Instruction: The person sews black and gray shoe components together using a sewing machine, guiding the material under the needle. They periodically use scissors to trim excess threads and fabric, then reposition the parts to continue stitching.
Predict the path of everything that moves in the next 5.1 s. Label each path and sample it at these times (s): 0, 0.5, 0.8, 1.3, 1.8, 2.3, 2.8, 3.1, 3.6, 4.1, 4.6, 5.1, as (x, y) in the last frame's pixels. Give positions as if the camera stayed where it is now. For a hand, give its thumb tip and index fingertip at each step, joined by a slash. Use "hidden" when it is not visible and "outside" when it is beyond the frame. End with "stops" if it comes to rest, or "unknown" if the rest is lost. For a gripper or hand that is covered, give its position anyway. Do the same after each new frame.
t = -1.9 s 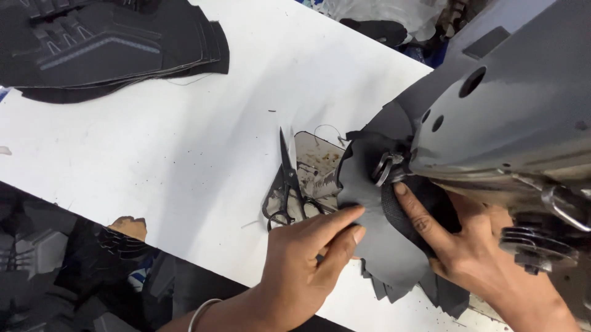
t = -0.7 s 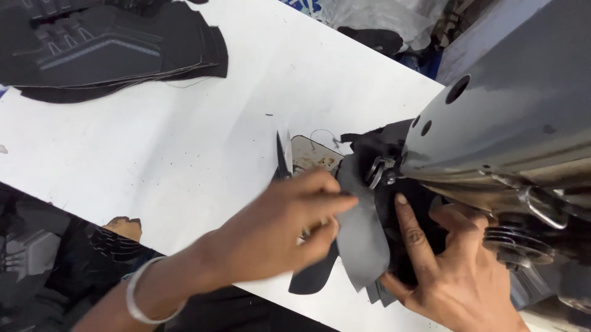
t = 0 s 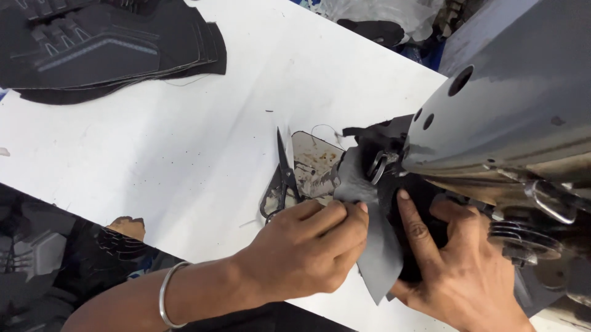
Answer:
black shoe upper with gray toe overlay: (411, 212) (417, 211) (422, 210) (424, 221) (421, 226) (407, 236) (393, 240) (411, 235) (407, 236) (418, 227) (411, 196) (416, 188)
left hand: (352, 230)/(356, 213) (347, 227)/(352, 211) (346, 231)/(350, 218) (343, 224)/(350, 209) (332, 217)/(342, 205) (320, 207)/(330, 180) (331, 208)/(336, 182) (341, 195)/(350, 182) (335, 200)/(345, 178) (349, 185)/(356, 166) (356, 181)/(357, 158) (360, 184)/(372, 144)
right hand: (390, 273)/(404, 197) (370, 271)/(402, 198) (364, 279)/(402, 199) (324, 253)/(402, 200) (314, 249)/(396, 201) (378, 265)/(403, 237) (369, 263)/(390, 234) (382, 261)/(402, 235) (375, 264)/(394, 235) (390, 253)/(408, 225) (412, 220)/(422, 190) (402, 243)/(432, 212)

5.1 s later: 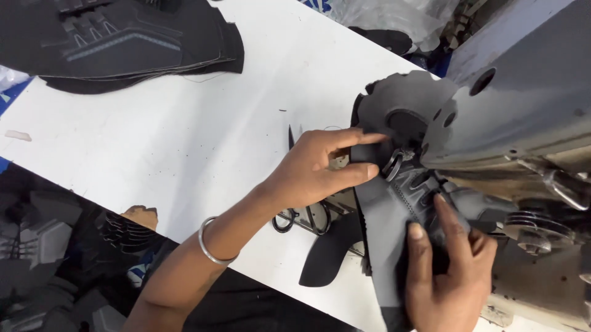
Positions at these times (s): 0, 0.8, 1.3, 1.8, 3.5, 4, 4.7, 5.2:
black shoe upper with gray toe overlay: (420, 189) (427, 96) (443, 82) (419, 77) (382, 116) stops
black shoe upper with lace pattern: (109, 23) (109, 23) (109, 23) (109, 23) (122, 21) (226, 122) (384, 277) (366, 263)
gray curved toe overlay: (337, 242) (337, 242) (363, 233) (382, 242) hidden hidden (319, 258) (300, 230)
left hand: (382, 172)/(392, 137) (341, 102)/(321, 55) (340, 115)/(341, 76) (331, 117)/(332, 76) (33, 27)/outside unknown
right hand: (414, 231)/(443, 203) (486, 196)/(528, 175) (359, 249)/(415, 242) (377, 257)/(412, 241) unknown

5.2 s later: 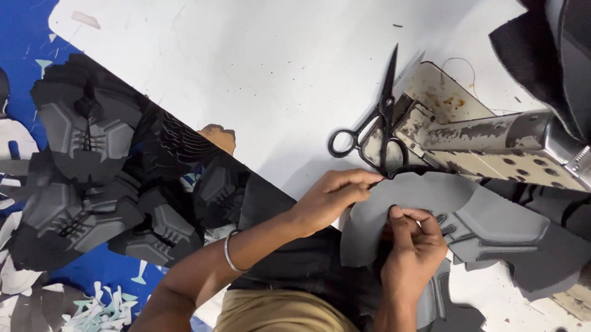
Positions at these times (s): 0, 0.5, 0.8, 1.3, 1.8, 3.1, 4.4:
black shoe upper with lace pattern: (448, 240) (444, 240) (443, 250) (445, 282) outside outside (511, 280)
gray curved toe overlay: (392, 196) (393, 191) (385, 200) (402, 229) (451, 325) (418, 319) (436, 207)
left hand: (366, 193)/(382, 183) (381, 198)/(376, 182) (375, 196)/(368, 186) (386, 231)/(386, 208) outside outside/(433, 312) (545, 200)/(581, 176)
right hand: (396, 211)/(398, 214) (389, 208)/(389, 213) (385, 211)/(385, 215) (474, 281)/(491, 271) outside/(512, 308) outside outside

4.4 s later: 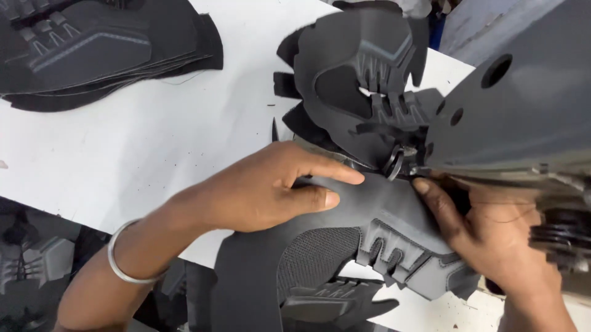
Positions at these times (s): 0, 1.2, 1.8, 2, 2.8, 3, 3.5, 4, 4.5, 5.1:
black shoe upper with gray toe overlay: (374, 92) (374, 92) (374, 92) (374, 92) (310, 110) (305, 105) (277, 90) hidden hidden hidden
black shoe upper with lace pattern: (365, 263) (422, 214) (429, 199) (417, 192) (397, 168) (397, 168) (397, 168) (388, 194) (404, 189) (412, 190)
gray curved toe overlay: (291, 221) (323, 227) (345, 239) (345, 237) (360, 222) (360, 222) (360, 222) (340, 234) (342, 223) (355, 218)
black scissors: (275, 134) (275, 134) (275, 134) (275, 134) (243, 247) (271, 234) (255, 207) (267, 174) stops
left hand: (336, 197)/(363, 174) (345, 181)/(359, 149) (343, 202)/(349, 172) (340, 197)/(344, 167) (244, 179)/(249, 165) (243, 177)/(247, 162) (254, 142)/(249, 123) (334, 200)/(338, 173) (334, 210)/(342, 182) (351, 198)/(343, 171)
right hand: (423, 186)/(433, 175) (391, 294)/(374, 218) (444, 247)/(388, 210) (438, 223)/(406, 196) (273, 240)/(299, 209) (299, 265)/(314, 230) (287, 215)/(301, 188) (364, 259)/(397, 227) (414, 237)/(384, 194) (435, 228)/(393, 188)

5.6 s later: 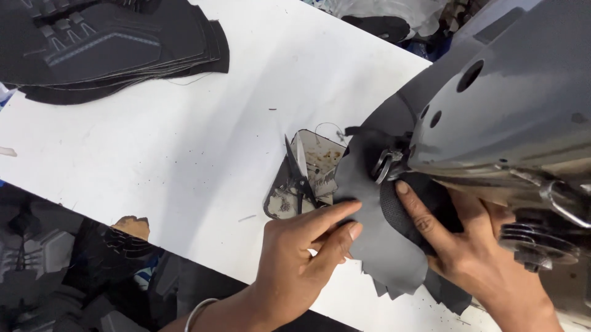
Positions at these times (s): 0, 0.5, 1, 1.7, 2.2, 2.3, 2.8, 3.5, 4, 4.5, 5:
black shoe upper with lace pattern: (423, 210) (423, 216) (419, 222) (413, 218) (418, 214) (419, 214) (429, 218) (431, 237) (412, 252) (400, 243) (406, 236)
gray curved toe overlay: (369, 221) (369, 222) (365, 222) (364, 215) (364, 213) (369, 213) (366, 206) (358, 189) (361, 169) (354, 163) (359, 151)
left hand: (358, 234)/(358, 205) (353, 229)/(359, 202) (350, 209)/(359, 187) (346, 226)/(354, 214) (348, 216)/(351, 207) (350, 219)/(353, 208) (351, 216)/(356, 202) (347, 217)/(353, 205) (331, 215)/(354, 198) (331, 210)/(338, 179) (330, 207)/(343, 186)
right hand: (423, 246)/(402, 195) (428, 244)/(403, 204) (416, 259)/(407, 202) (415, 274)/(414, 196) (396, 268)/(408, 196) (392, 270)/(407, 197) (363, 266)/(408, 200) (318, 252)/(402, 202) (336, 258)/(402, 220) (377, 258)/(397, 231) (379, 265)/(396, 239)

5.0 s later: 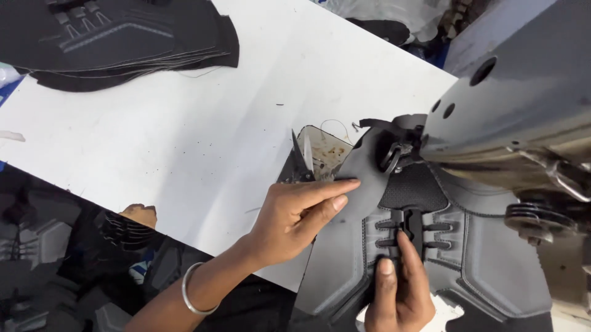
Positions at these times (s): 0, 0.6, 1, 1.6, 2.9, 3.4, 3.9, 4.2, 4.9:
black shoe upper with lace pattern: (413, 232) (422, 198) (427, 186) (413, 110) (400, 104) stops
black shoe upper with lace pattern: (102, 17) (102, 17) (102, 17) (102, 17) outside (112, 0) (104, 293) (352, 273) (343, 258)
gray curved toe overlay: (369, 148) (382, 117) (383, 87) (352, 54) hidden hidden hidden hidden hidden
gray curved toe overlay: hidden hidden hidden hidden hidden (423, 225) (470, 310) (410, 281) (300, 228)
left hand: (341, 202)/(353, 181) (365, 171)/(374, 150) (365, 159)/(365, 122) (353, 110)/(322, 51) outside/(17, 1) (43, 30)/outside (59, 192)/(52, 148) (300, 219)/(298, 208) (276, 219)/(292, 221)
right hand: (384, 261)/(401, 236) (417, 235)/(432, 208) (452, 224)/(473, 200) (458, 175)/(470, 165) (434, 185)/(441, 178) (444, 236)/(462, 206) outside/(446, 324) outside/(451, 320) (306, 242)/(309, 243)

